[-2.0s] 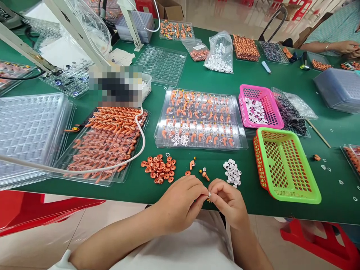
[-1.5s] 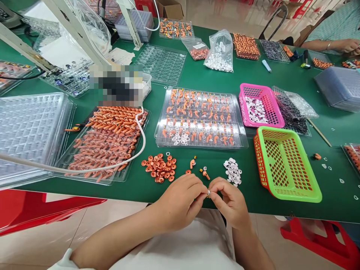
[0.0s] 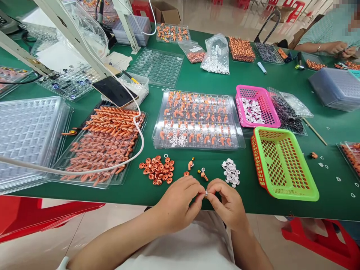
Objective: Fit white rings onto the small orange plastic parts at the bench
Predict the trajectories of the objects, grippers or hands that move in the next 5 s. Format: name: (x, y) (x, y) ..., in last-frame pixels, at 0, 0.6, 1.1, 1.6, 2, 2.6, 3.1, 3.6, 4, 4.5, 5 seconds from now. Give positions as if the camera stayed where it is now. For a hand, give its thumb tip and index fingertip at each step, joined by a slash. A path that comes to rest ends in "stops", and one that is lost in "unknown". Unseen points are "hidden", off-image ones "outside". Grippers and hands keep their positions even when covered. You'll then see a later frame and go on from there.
small orange earbud body with yellow tab: (206, 195) (206, 203) (223, 215) (220, 217) (221, 220) (223, 218) (223, 218) (223, 201) (209, 198) (199, 194) (207, 192)
small white ring: (206, 193) (206, 199) (186, 172) hidden hidden hidden hidden hidden hidden hidden hidden
small white oval insert: hidden hidden hidden hidden hidden hidden hidden (220, 184) (206, 176) (202, 172) (203, 175)
left hand: (201, 195)/(204, 199) (201, 199)/(202, 203) (181, 170)/(184, 175) (178, 129)/(183, 130) (202, 177)/(205, 174) (221, 169)/(222, 171) (215, 172)/(218, 176) (221, 183)/(217, 186) (204, 178)/(206, 175) (200, 177)/(203, 172) (205, 177)/(206, 176)
right hand: (209, 194)/(210, 200) (208, 200)/(209, 204) (225, 209)/(224, 213) (222, 213)/(222, 217) (222, 219)/(223, 222) (224, 218)/(226, 221) (224, 217)/(227, 220) (229, 200)/(229, 206) (214, 197)/(212, 202) (205, 197)/(200, 198) (212, 195)/(209, 196)

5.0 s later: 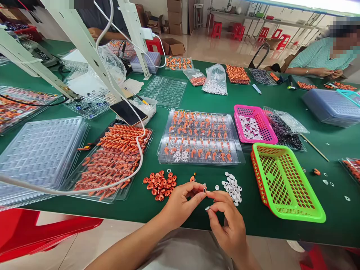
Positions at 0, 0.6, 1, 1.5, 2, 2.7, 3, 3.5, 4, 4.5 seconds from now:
small orange earbud body with yellow tab: (208, 208) (206, 210) (209, 209) (219, 209) (212, 208) (213, 209) (213, 207) (213, 210) stops
small white oval insert: (205, 191) (202, 195) (204, 200) (205, 201) (210, 206) (211, 207) stops
left hand: (206, 193)/(207, 192) (203, 200)/(207, 193) (205, 204)/(210, 199) (206, 205)/(209, 199) (209, 210)/(216, 204) (211, 210)/(220, 207) (215, 210)/(217, 205) (215, 208)/(214, 206) (213, 208)/(212, 211) (216, 208)/(214, 208)
right hand: (213, 213)/(210, 214) (211, 213)/(208, 216) (214, 211)/(212, 216) (222, 208)/(220, 213) (215, 205)/(215, 212) (215, 207)/(217, 214) (214, 205)/(216, 211) (215, 215)/(215, 209) (214, 217)/(214, 211) (215, 213)/(215, 207)

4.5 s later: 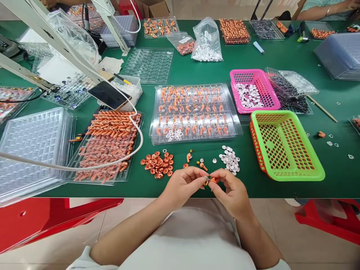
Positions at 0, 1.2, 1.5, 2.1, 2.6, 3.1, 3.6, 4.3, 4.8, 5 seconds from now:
small orange earbud body with yellow tab: (209, 181) (205, 190) (213, 190) (210, 190) (206, 183) (206, 182) (211, 182) stops
small white oval insert: (209, 178) (205, 188) (213, 187) (210, 187) (206, 181) (205, 181) (211, 180) stops
round orange cap: hidden hidden hidden hidden (205, 169) (202, 175) (204, 178) (207, 178) stops
left hand: (210, 179)/(209, 179) (196, 193)/(199, 177) (165, 164)/(170, 159) (171, 155)/(172, 158) (204, 167)/(208, 164) (202, 178)/(211, 175) (207, 182)/(206, 177) (209, 182)/(212, 179) stops
right hand: (212, 183)/(211, 178) (211, 191)/(204, 190) (215, 189)/(212, 191) (213, 188)/(210, 189) (210, 185)/(205, 182) (209, 185)/(205, 184) (213, 181)/(213, 185) stops

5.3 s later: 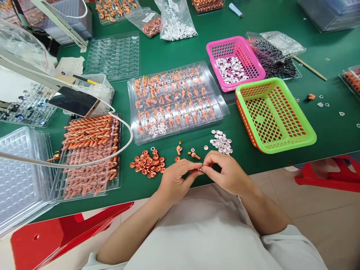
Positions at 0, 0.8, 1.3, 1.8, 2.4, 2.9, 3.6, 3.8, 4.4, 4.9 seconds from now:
small orange earbud body with yellow tab: (202, 170) (203, 168) (201, 167) (199, 166) (201, 168) (201, 168) (197, 171) (194, 169) (196, 170) (199, 170)

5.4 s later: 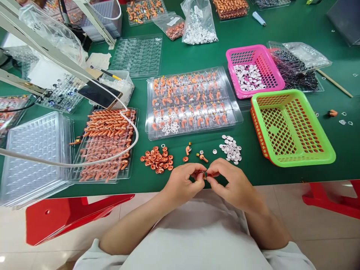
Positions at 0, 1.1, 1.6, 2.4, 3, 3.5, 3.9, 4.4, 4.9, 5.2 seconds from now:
right hand: (211, 178)/(208, 179) (209, 173)/(209, 177) (209, 173)/(211, 179) (210, 168)/(214, 176) (207, 172)/(212, 178) (208, 172)/(212, 179) (209, 174)/(213, 181) (209, 176)/(212, 181) (203, 172)/(203, 169) (205, 169)/(205, 166)

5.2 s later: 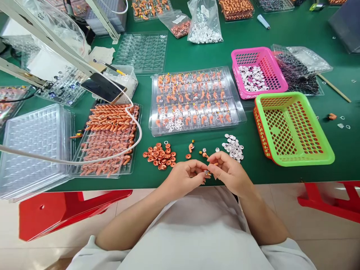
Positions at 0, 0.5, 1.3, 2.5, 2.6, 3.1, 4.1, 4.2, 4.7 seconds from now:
right hand: (209, 165)/(209, 163) (209, 165)/(210, 163) (208, 170)/(208, 170) (217, 169)/(211, 167) (216, 171)/(211, 168) (216, 170)/(212, 168) (216, 170)/(216, 169) (214, 174)/(214, 171) (215, 173)/(213, 172)

